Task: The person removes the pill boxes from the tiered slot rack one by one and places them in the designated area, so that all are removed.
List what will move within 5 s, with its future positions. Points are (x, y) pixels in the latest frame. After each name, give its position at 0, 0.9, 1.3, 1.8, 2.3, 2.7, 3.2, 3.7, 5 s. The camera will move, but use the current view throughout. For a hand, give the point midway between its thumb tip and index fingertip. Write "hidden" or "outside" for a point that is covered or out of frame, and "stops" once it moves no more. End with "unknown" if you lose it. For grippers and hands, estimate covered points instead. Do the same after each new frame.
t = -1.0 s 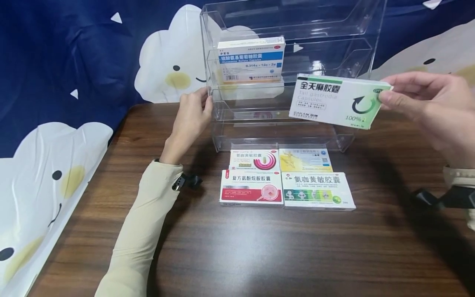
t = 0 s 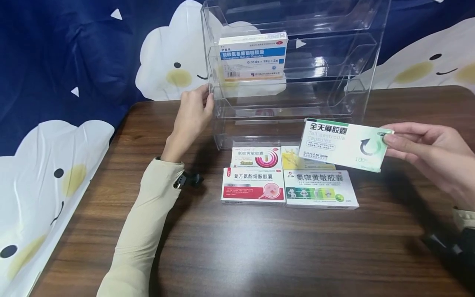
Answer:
white and green Tall Gastrodia capsule box: (344, 145) (343, 198) (345, 214) (336, 229) (330, 233) (329, 229) (331, 232) (329, 232) (324, 233)
right hand: (388, 136) (382, 186) (385, 202) (374, 213) (367, 216) (365, 215) (371, 209) (370, 207) (322, 245)

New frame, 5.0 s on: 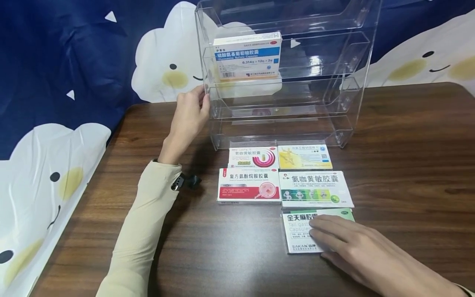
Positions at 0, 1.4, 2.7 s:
right hand: (319, 242) (325, 206) (297, 49)

